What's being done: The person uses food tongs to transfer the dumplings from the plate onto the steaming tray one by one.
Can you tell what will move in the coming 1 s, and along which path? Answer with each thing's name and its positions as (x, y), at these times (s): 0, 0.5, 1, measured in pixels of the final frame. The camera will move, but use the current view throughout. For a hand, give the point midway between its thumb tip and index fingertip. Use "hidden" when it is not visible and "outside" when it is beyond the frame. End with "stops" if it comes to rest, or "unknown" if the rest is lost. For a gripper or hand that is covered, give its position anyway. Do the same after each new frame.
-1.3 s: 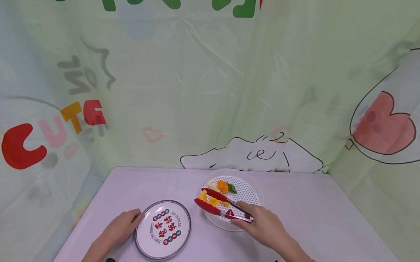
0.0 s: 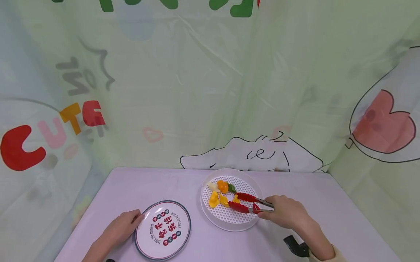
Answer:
red-tipped food tongs: (252, 204) (258, 199) (276, 199)
yellow dumpling: (236, 200) (242, 207) (242, 207)
right hand: (271, 209) (277, 208) (290, 210)

